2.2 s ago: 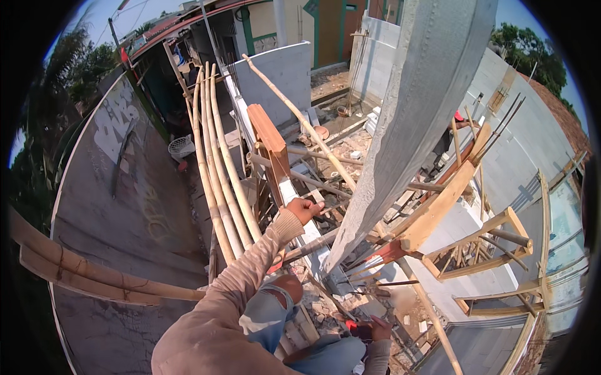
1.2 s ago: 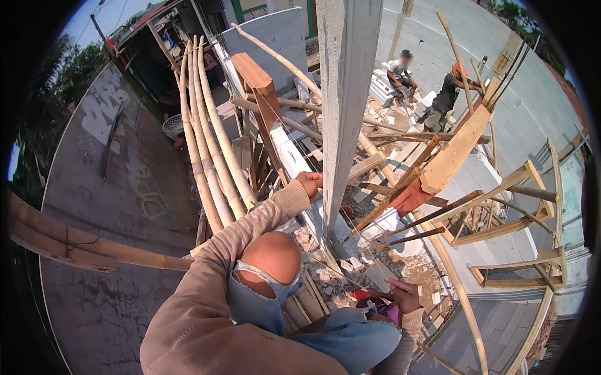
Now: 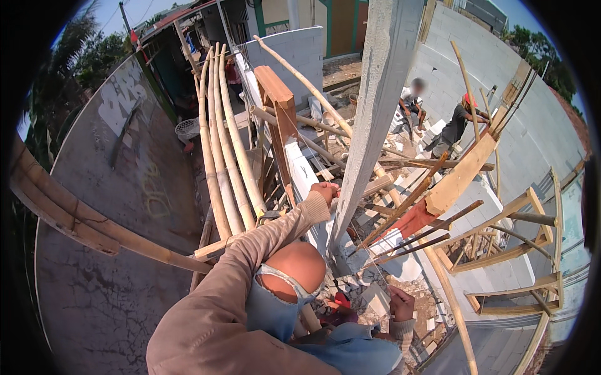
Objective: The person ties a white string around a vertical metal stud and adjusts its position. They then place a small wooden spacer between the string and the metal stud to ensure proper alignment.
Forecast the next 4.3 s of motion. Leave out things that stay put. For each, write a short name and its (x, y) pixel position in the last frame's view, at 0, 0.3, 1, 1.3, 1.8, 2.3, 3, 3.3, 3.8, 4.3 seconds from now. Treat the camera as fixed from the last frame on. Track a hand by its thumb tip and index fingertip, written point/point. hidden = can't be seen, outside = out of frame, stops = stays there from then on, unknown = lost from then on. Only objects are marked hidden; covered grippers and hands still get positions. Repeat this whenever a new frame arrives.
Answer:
white string: (364, 246) (363, 240) (355, 255) (361, 263) (364, 262) (362, 260) (350, 262) (354, 268) (355, 269) (349, 278)
left hand: (335, 184)/(337, 189) (319, 185)/(320, 184) (323, 203)/(323, 207) (336, 214)/(332, 216) (337, 223)/(335, 220) (324, 227)/(324, 225) (333, 221)/(336, 219) (337, 235)/(335, 219) (340, 245)/(323, 250) (352, 243)/(350, 247)
right hand: (391, 294)/(388, 289) (390, 287)/(388, 281) (377, 291)/(376, 284) (380, 298)/(378, 290) (384, 300)/(381, 295) (387, 297)/(384, 291) (373, 307)/(371, 299) (374, 304)/(372, 296) (376, 298)/(374, 293) (350, 310)/(347, 306)

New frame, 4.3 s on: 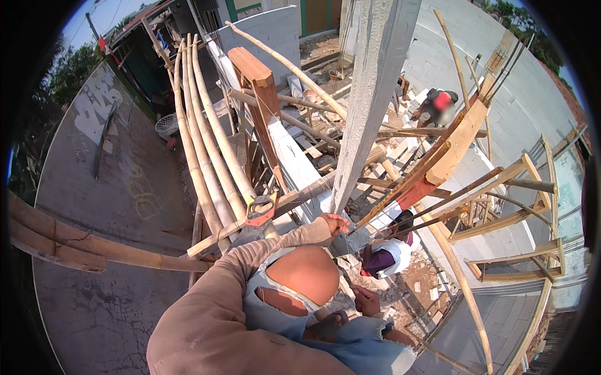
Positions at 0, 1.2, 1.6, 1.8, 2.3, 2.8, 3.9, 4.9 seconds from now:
white string: (349, 258) (349, 224) (343, 216) (340, 214) (342, 211) (297, 171) (364, 255) (384, 214)
left hand: (347, 220)/(346, 225) (344, 203)/(343, 200) (352, 202)/(351, 200) (355, 202)/(355, 202) (352, 184)/(338, 178) (221, 150)/(216, 138) (325, 215)/(321, 212) (349, 174)/(347, 180)
right hand: (355, 291)/(351, 287) (357, 251)/(355, 234) (347, 218)/(356, 206) (345, 212)/(349, 208) (352, 217)/(344, 224) (366, 250)/(363, 258) (432, 319)/(415, 323) (432, 222)/(434, 215)

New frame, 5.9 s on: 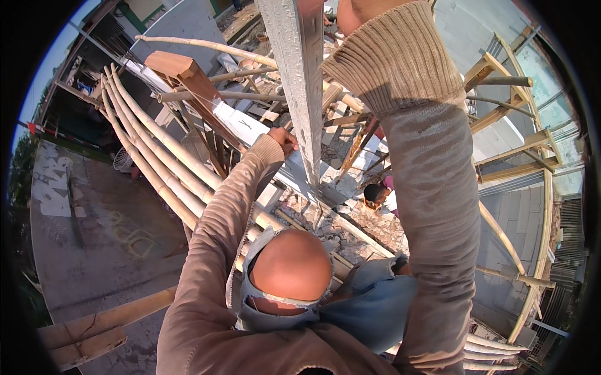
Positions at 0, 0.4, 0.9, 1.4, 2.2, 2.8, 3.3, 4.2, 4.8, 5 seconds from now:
white string: (305, 127) (299, 117) (98, 120) (150, 147) (312, 142) (347, 117) (388, 86) (319, 233) (300, 201) (312, 185)
left hand: (294, 143)/(294, 141) (188, 90)/(190, 94) (40, 130)/(46, 114) (112, 145)/(111, 139) (295, 150)/(305, 142) (319, 117)/(326, 113) (305, 105)/(308, 98) (265, 222)/(261, 195) (143, 151)/(137, 145) (202, 146)/(198, 141)
right hand: outside outside (178, 173)/(172, 79) (210, 156)/(199, 149) (339, 170)/(338, 161) (394, 142)/(392, 122) unknown

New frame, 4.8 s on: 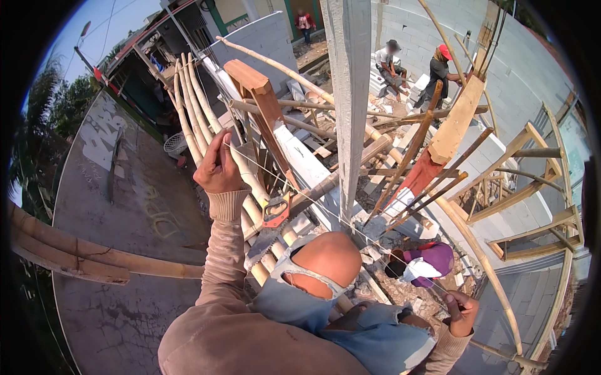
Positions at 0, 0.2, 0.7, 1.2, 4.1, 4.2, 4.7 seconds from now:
white string: (333, 216) (345, 213) (376, 242) (385, 249) (247, 186) (246, 188) (246, 201)
red-handled metal snips: hidden hidden hidden hidden (410, 278) (406, 278) (369, 267)
left hand: (221, 137)/(217, 130) (265, 154)/(262, 149) (326, 182)/(323, 177) (332, 192)/(331, 192) (255, 154)/(272, 155) (254, 154)/(271, 155) (234, 162)/(247, 162)
right hand: (443, 297)/(440, 296) (440, 286)/(437, 287) (433, 307)/(431, 308) (455, 316)/(449, 327) (404, 285)/(421, 285) (402, 283)/(420, 284) (413, 270)/(418, 272)

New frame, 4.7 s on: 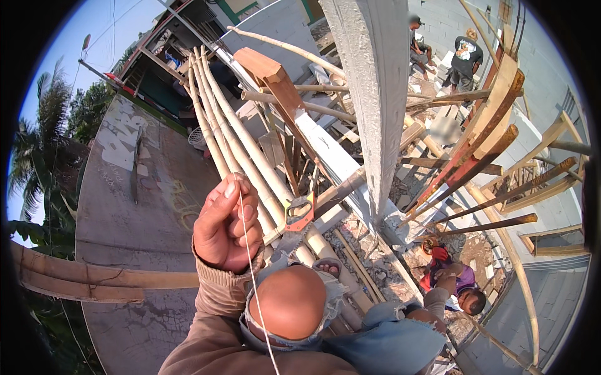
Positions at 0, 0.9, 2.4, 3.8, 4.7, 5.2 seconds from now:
white string: (246, 234) (214, 262) (252, 263) (224, 295) (209, 303) (202, 289)
red-handled metal snips: (399, 275) (304, 240) hidden (301, 243) stops
left hand: (228, 184)/(243, 184) (194, 251)/(212, 246) (240, 281)/(257, 277) (217, 320)/(236, 316) outside (223, 370)/(232, 366)
right hand: (448, 273)/(452, 276) (320, 244)/(317, 238) outside outside outside outside

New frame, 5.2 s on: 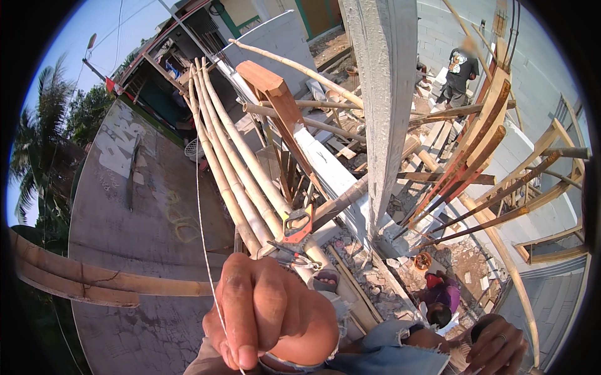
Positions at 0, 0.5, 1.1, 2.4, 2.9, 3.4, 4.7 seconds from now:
white string: (210, 281) (227, 275) (275, 239) (279, 219) (288, 218) (281, 223) (278, 240)
left hand: (228, 365)/(240, 356) (259, 361)/(267, 348) (300, 361)/(307, 358) (294, 327)/(298, 335) (302, 354)/(315, 347) (305, 355)/(306, 364) (288, 316)/(297, 319)
right hand: outside outside outside outside outside outside (512, 374)/(495, 367)

